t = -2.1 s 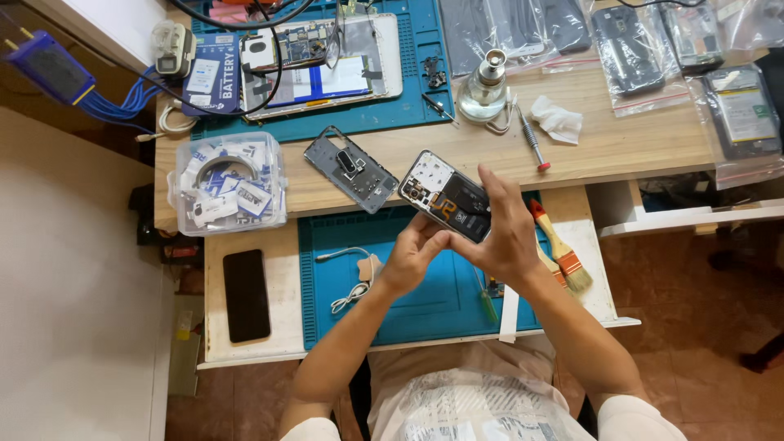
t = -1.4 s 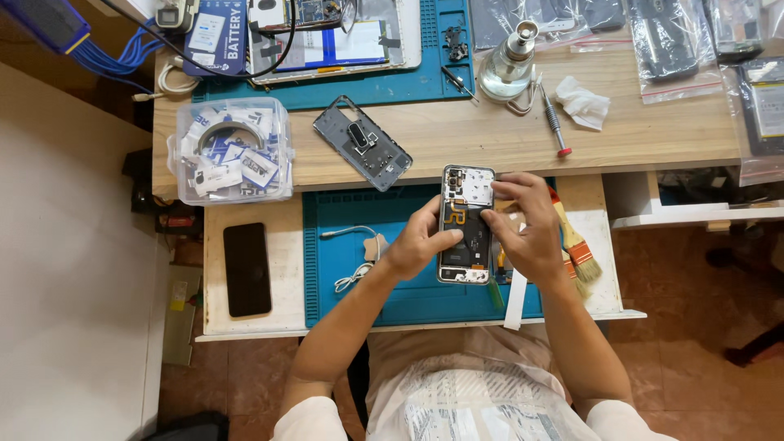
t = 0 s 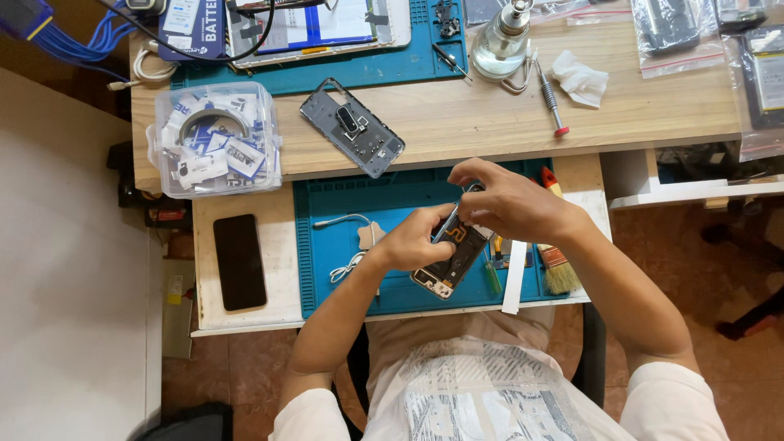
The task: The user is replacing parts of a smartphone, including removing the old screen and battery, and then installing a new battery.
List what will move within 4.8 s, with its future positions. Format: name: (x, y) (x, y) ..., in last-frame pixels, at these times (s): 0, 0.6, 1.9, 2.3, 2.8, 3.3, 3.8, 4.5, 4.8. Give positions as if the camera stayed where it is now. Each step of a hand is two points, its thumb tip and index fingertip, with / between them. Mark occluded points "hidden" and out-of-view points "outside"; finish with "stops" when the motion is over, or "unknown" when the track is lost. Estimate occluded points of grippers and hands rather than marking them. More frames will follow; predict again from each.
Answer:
smartphone body with screen and battery: (453, 247) (451, 204) (450, 202) (450, 202) (447, 203) (449, 223) (442, 151) (432, 132) (434, 135)
silver phone midframe: (454, 245) (451, 201) (450, 200) (450, 199) (447, 201) (453, 223) (443, 148) hidden hidden
left hand: (452, 252)/(472, 233) (444, 203)/(454, 188) (452, 205)/(456, 191) (454, 210)/(456, 191) (472, 218)/(444, 168) (461, 227)/(475, 192) (357, 148)/(442, 144) (444, 131)/(431, 131) (459, 136)/(436, 130)
right hand: (473, 222)/(470, 228) (478, 209)/(482, 158) (476, 210)/(478, 163) (478, 211)/(478, 165) (470, 221)/(467, 182) (481, 205)/(483, 149) (482, 168)/(489, 158) (483, 184)/(471, 176) (479, 188)/(470, 180)

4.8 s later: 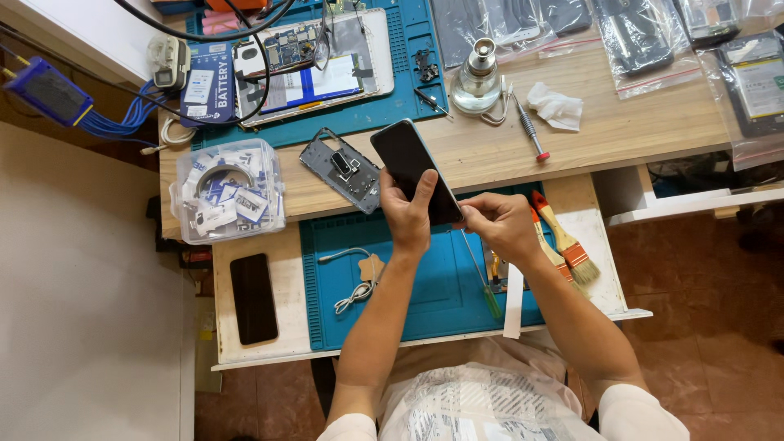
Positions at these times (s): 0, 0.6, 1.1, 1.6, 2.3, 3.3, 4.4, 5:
smartphone body with screen and battery: (415, 173) (419, 174) (426, 177) (441, 185) (453, 195) (470, 203) (473, 218) (468, 229)
left hand: (434, 173)/(414, 169) (439, 179)/(419, 169) (447, 184)/(428, 168) (461, 195)/(441, 175) (476, 205)/(454, 182) (489, 219)/(466, 192) (473, 245)/(470, 196) (443, 245)/(477, 206)
right hand: (464, 218)/(455, 211) (464, 218)/(456, 215) (467, 210)/(459, 205) (475, 200)/(469, 204) (485, 184)/(478, 171) (509, 175)/(505, 159) (495, 200)/(484, 183) (498, 214)/(491, 208)

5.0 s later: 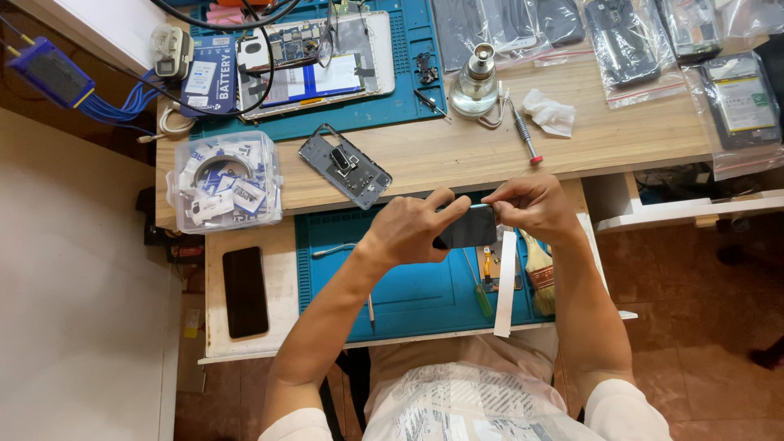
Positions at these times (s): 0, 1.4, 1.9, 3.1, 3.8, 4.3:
smartphone body with screen and battery: (466, 227) (420, 168) (426, 172) (459, 194) stops
left hand: (441, 242)/(476, 204) (435, 168)/(366, 141) (445, 174)/(375, 141) (480, 199)/(424, 153) (478, 202)/(425, 153) (483, 207)/(431, 153)
right hand: (495, 213)/(489, 207) (465, 213)/(460, 197) (466, 208)/(459, 197) (487, 183)/(482, 172) (499, 177)/(485, 174) (499, 179)/(492, 158)

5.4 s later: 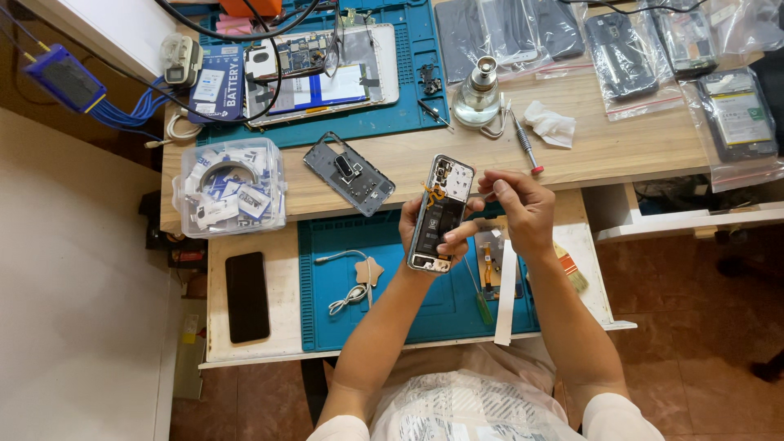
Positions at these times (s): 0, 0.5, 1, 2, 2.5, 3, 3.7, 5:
smartphone body with screen and battery: (441, 214) (444, 213) (443, 214) (460, 215) (464, 206) stops
left hand: (418, 204)/(474, 204) (428, 206)/(465, 206) (429, 206)/(461, 199) (474, 220)/(442, 168) (487, 228)/(436, 165) (488, 234)/(438, 170) (488, 228)/(436, 170) (489, 222)/(437, 171)
right hand: (498, 188)/(489, 178) (469, 220)/(456, 203) (457, 228)/(443, 209) (496, 189)/(487, 176) (497, 190)/(496, 172) (494, 202)/(490, 181) (494, 195)/(491, 174) (492, 193)/(491, 173)

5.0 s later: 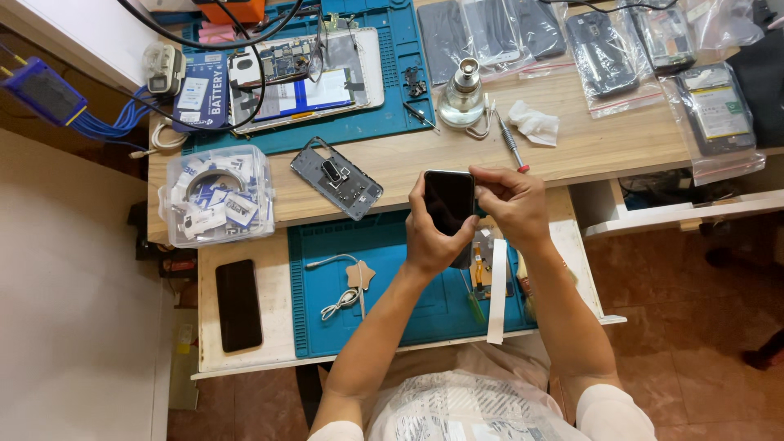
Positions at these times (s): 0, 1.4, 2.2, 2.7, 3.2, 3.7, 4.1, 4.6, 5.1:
smartphone body with screen and battery: (450, 212) (415, 213) (408, 223) (408, 224) (405, 223) (357, 212) (342, 214) (354, 213) (356, 211)
silver phone midframe: hidden (433, 204) (447, 194) (452, 194) (455, 195) (471, 173) (465, 165) (441, 166) (440, 169)
left hand: (474, 224)/(422, 175) (407, 207)/(418, 177) (401, 226)/(402, 180) (398, 225)/(404, 177) (393, 220)/(405, 178) (331, 209)/(358, 166) (310, 215)/(341, 172) (324, 211)/(358, 173) (326, 209)/(357, 170)
right hand: (477, 195)/(475, 175) (440, 258)/(437, 213) (484, 208)/(461, 204) (488, 206)/(463, 205) (491, 206)/(465, 203) (510, 191)/(493, 180) (505, 176)/(493, 172) (472, 161)/(466, 158) (470, 165)/(474, 146)

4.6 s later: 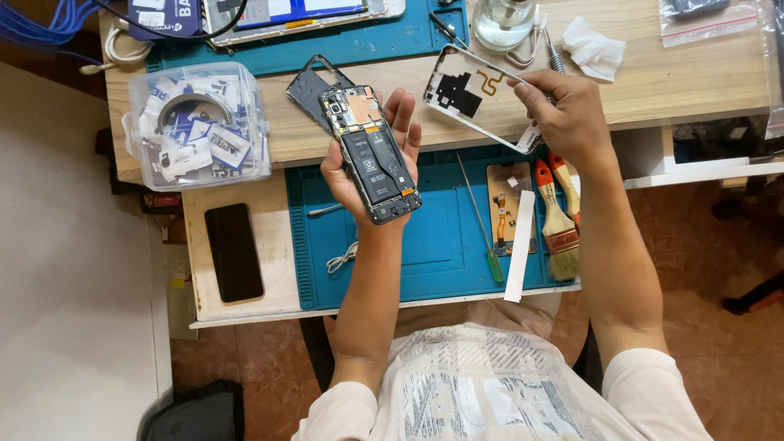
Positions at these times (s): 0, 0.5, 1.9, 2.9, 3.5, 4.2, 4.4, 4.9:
smartphone body with screen and battery: (370, 154) (372, 153) (369, 152) (353, 151) (378, 149) (477, 108) (483, 110) (477, 120)
left hand: (333, 152)/(374, 103) (336, 149)/(373, 98) (333, 145)/(374, 95) (313, 147)/(353, 95) (355, 157)/(355, 101) (308, 115)/(362, 57) (305, 123)/(357, 58) (305, 139)/(306, 97)
right hand: (517, 93)/(508, 88) (509, 97)/(517, 72) (456, 169)/(454, 178) (421, 97)/(417, 92) (390, 211)/(378, 144) (510, 157)/(482, 111) (519, 157)/(483, 115) (517, 165)/(478, 130)

